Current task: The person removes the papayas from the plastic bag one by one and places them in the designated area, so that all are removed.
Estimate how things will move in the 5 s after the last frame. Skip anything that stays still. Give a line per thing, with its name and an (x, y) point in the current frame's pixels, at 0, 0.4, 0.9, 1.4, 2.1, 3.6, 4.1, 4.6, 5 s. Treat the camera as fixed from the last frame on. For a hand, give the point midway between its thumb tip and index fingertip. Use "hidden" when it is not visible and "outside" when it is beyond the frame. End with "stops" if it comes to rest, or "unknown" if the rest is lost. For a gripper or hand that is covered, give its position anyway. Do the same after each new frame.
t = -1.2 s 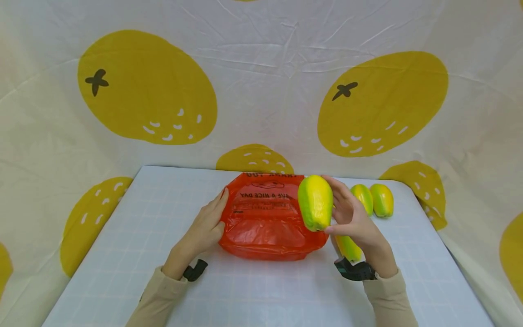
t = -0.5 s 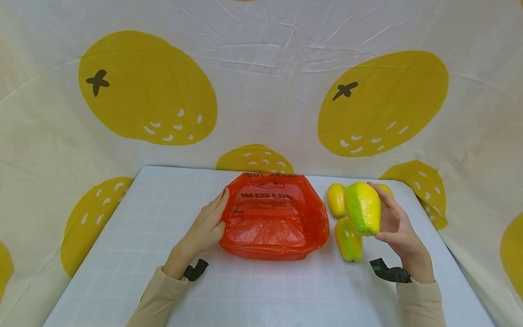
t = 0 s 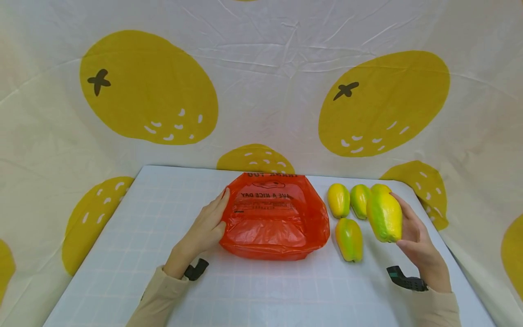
yellow-green papaya: (385, 216) (387, 226) (381, 238) (377, 240) stops
right hand: (394, 218) (397, 227) (391, 239) (386, 240) (380, 239) (380, 237) (381, 235) (383, 234) (386, 233)

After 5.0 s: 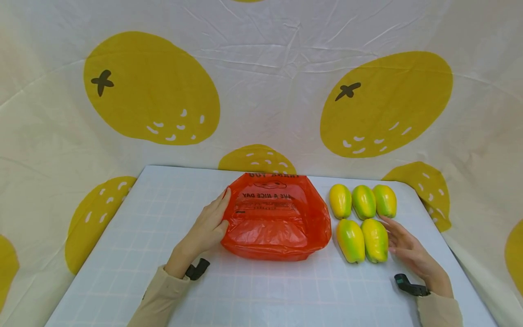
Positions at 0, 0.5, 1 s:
right hand: (388, 234) (394, 231) (394, 216)

